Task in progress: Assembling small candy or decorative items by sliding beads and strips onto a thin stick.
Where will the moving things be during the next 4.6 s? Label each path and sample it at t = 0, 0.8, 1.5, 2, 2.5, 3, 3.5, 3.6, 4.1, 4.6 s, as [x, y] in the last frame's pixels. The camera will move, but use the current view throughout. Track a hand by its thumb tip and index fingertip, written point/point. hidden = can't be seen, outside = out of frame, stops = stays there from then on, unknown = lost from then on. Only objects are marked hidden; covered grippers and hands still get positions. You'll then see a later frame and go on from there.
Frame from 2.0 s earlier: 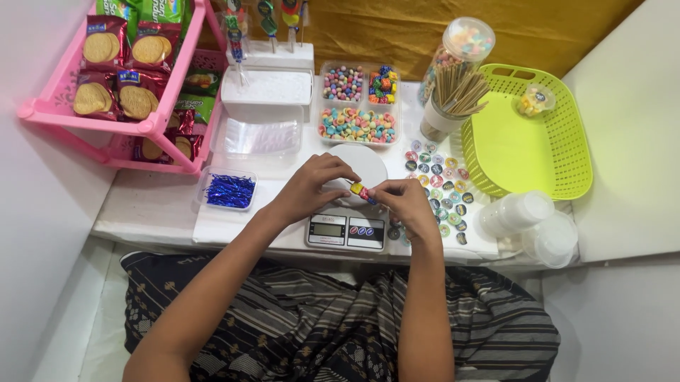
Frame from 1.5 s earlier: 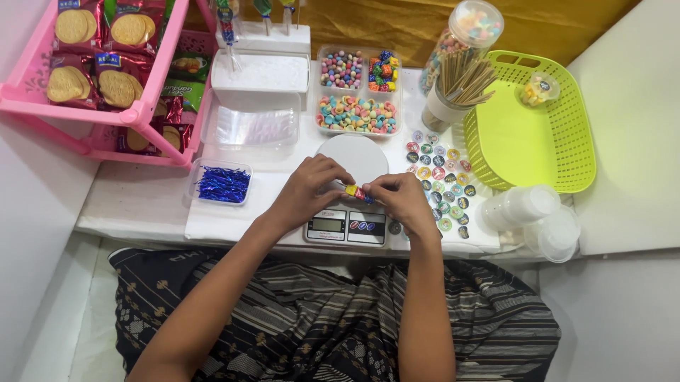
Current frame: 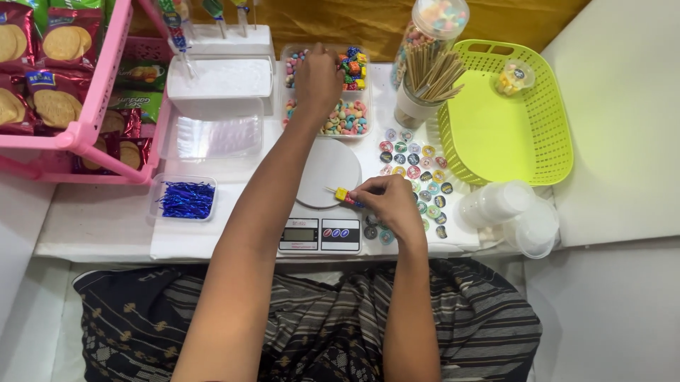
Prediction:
thin wooden skewer with cube beads: [350, 198] [355, 195] [352, 198] [346, 198] [343, 199] [337, 192] stops
yellow cube bead: [341, 194] [346, 190] [343, 193] [338, 194] [333, 195] [326, 190] stops
green cube bead: hidden [321, 123] [323, 182] [327, 192] [322, 193] [317, 190] stops
left hand: [336, 73]/[335, 66] [322, 133]/[325, 119] [319, 187]/[328, 179] [325, 196]/[332, 185] [325, 201]/[329, 186] [320, 195]/[321, 182] stops
right hand: [353, 195]/[354, 195] [359, 195]/[361, 193] [356, 198]/[356, 196] [352, 197]/[352, 195] [348, 186]/[349, 185] [350, 203]/[349, 186] [342, 199]/[344, 185] [341, 198]/[344, 185] [339, 199]/[345, 183] [335, 198]/[337, 186]

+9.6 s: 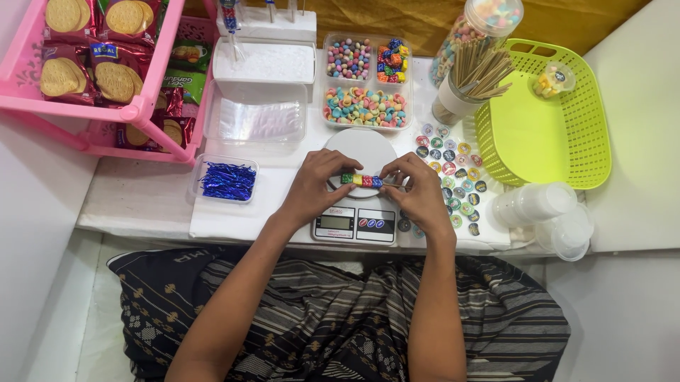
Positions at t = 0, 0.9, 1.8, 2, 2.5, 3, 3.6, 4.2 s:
small clear plastic bag: hidden hidden hidden hidden [265, 117] [276, 125] [358, 189] [342, 166]
left hand: [357, 186]/[362, 166] [359, 185]/[361, 175] [286, 133]/[272, 121] [289, 137]/[273, 132] [282, 128]/[279, 128] [293, 128]/[288, 132] [363, 181]/[364, 174] [327, 147]/[336, 153]
right hand: [381, 189]/[380, 176] [377, 185]/[375, 176] [378, 175]/[380, 172] [377, 174]/[380, 172] [377, 174]/[379, 172] [371, 169]/[378, 152] [363, 189]/[372, 169] [349, 178]/[351, 161]

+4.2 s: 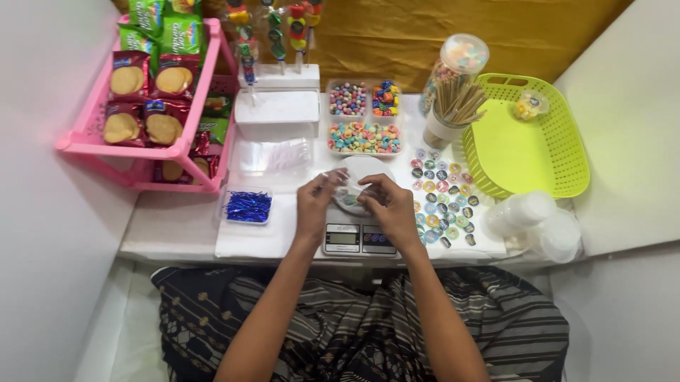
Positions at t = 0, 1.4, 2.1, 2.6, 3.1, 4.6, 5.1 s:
thin wooden skewer with cube beads: [368, 199] [368, 199] [368, 199] hidden hidden [384, 196] [380, 199]
green cube bead: [350, 199] [350, 199] hidden hidden hidden [364, 198] [360, 202]
small clear plastic bag: [351, 189] [346, 195] [364, 206] [359, 210] [356, 213] [335, 204] [337, 206]
left hand: [337, 173]/[345, 179] [325, 179]/[330, 181] [362, 226]/[365, 183] [357, 227]/[362, 189] [350, 226]/[356, 196] [331, 221]/[326, 187] [334, 223]/[329, 190]
right hand: [357, 199]/[359, 184] [359, 197]/[362, 181] [366, 196]/[369, 184] [361, 208]/[363, 197] [363, 206]/[365, 197] [416, 198]/[416, 196] [411, 199]/[411, 198]

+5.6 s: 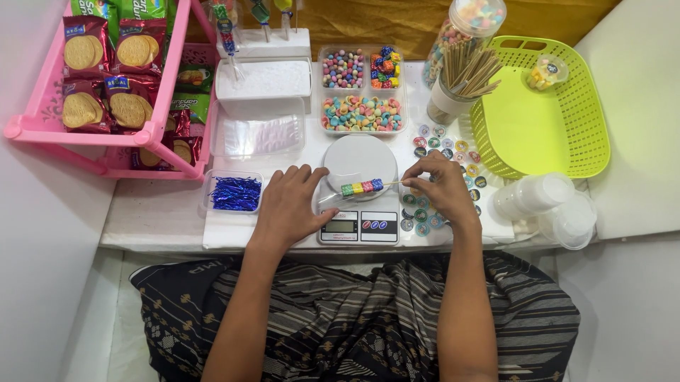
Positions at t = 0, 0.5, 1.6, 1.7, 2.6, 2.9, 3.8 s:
thin wooden skewer with cube beads: [370, 187] [368, 189] [361, 175] [360, 176] [357, 176] [355, 177] hidden
yellow cube bead: [357, 188] [352, 192] [348, 175] [347, 176] [344, 177] [342, 177] hidden
green cube bead: [347, 190] hidden [339, 176] [337, 177] [335, 177] [333, 177] hidden
small clear plastic bag: [338, 191] [364, 190] [360, 175] [361, 175] [360, 176] [361, 177] [360, 171]
left hand: [334, 209]/[326, 171] [365, 208]/[361, 169] [325, 187]/[327, 171] [325, 187]/[328, 170] [327, 188]/[329, 167] [327, 189]/[330, 167] [361, 197]/[370, 177]
right hand: [404, 182]/[404, 180] [398, 183]/[398, 181] [403, 179]/[402, 174] [402, 179]/[401, 174] [406, 182]/[403, 177] [405, 181]/[402, 177] [367, 202]/[371, 185]

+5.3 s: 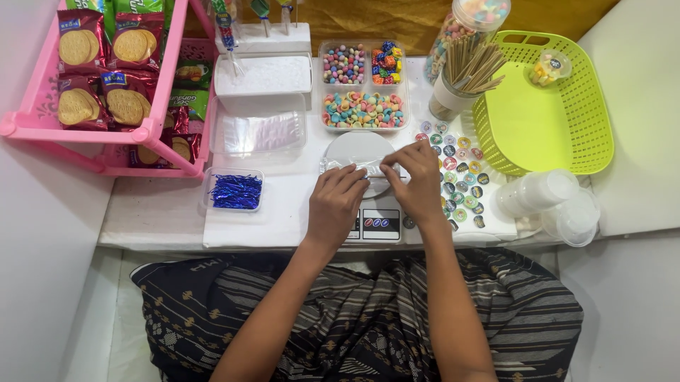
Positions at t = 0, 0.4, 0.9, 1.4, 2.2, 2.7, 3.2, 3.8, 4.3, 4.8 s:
small clear plastic bag: [360, 168] [360, 168] [359, 168] [361, 169] [360, 171] [361, 178] [360, 178] [356, 182] stops
left hand: [368, 184]/[370, 180] [367, 184]/[369, 181] [365, 185]/[368, 183] [366, 184]/[369, 182] [364, 185]/[367, 175] [365, 185]/[358, 171] [356, 180]/[359, 172] [350, 189]/[358, 178] [350, 195]/[357, 180] [357, 193]/[356, 181]
right hand: [381, 165]/[381, 163] [369, 172]/[368, 156] [373, 170]/[371, 162] [369, 175]/[369, 172] [369, 182]/[368, 180] [368, 177]/[365, 177] [365, 183]/[366, 183] [364, 188]/[363, 186] stops

